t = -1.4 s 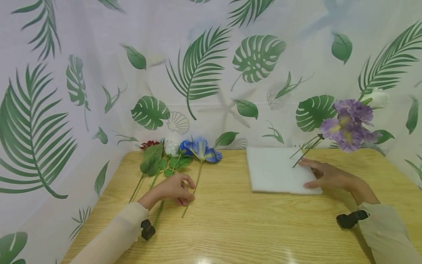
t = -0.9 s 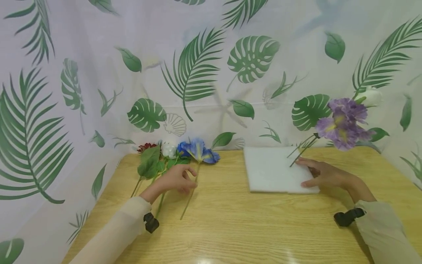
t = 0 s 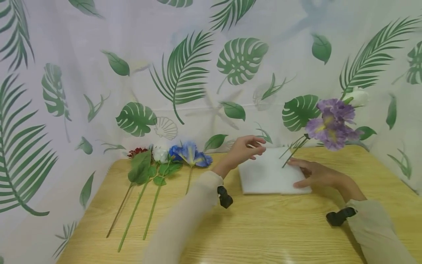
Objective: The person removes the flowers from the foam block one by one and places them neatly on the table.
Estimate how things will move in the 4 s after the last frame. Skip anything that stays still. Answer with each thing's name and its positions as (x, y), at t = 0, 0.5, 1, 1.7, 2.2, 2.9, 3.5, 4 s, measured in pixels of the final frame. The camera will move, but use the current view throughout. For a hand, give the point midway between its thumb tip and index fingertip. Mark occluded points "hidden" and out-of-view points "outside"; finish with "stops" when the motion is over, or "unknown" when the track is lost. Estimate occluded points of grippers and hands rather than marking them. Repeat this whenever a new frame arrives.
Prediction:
purple iris artificial flower: (326, 128) (326, 128) (326, 128) (323, 133) (308, 124) (295, 118) (283, 106) (270, 99)
left hand: (267, 145) (288, 141) (292, 142) (295, 144) (289, 141) (284, 140) (281, 139) (278, 136)

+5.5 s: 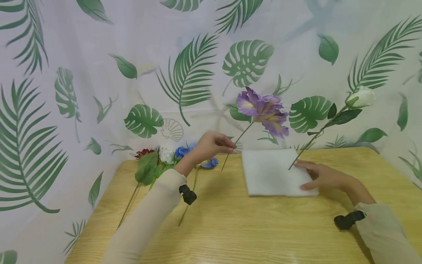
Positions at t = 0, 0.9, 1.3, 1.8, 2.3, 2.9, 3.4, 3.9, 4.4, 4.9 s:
purple iris artificial flower: (258, 115) (221, 126) (216, 137) (215, 147) (214, 154) (211, 158) (211, 158) (211, 158) stops
left hand: (239, 147) (214, 161) (212, 168) (213, 173) (212, 178) (206, 181) (207, 182) (208, 182) (210, 182) (211, 182)

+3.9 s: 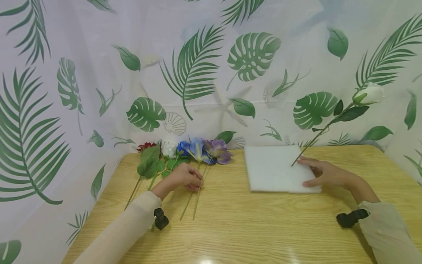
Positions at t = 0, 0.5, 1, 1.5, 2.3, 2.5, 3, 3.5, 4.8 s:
left hand: (210, 177) (213, 177) (214, 177) (214, 176) (214, 170) (215, 164) (231, 148) (263, 140) (300, 149)

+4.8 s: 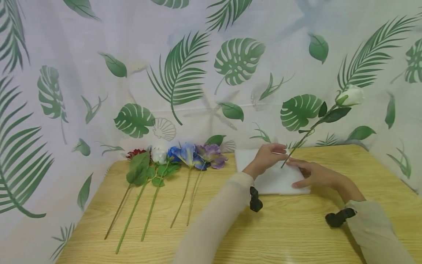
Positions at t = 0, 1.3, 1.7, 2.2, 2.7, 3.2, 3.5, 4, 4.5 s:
white rose with dark leaves: (322, 120) (307, 120) (304, 118) (301, 117) (295, 117) (286, 116) (281, 116) stops

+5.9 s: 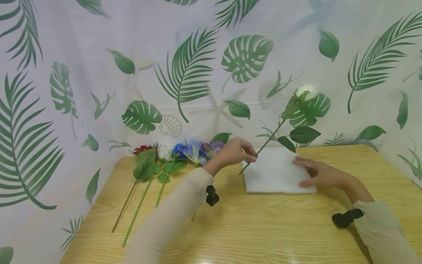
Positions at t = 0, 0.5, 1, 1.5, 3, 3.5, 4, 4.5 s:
white rose with dark leaves: (280, 125) (258, 129) (242, 141) (235, 152) (231, 171) stops
left hand: (259, 157) (243, 160) (234, 168) (230, 179) (229, 193) (229, 194) (231, 189) (233, 193)

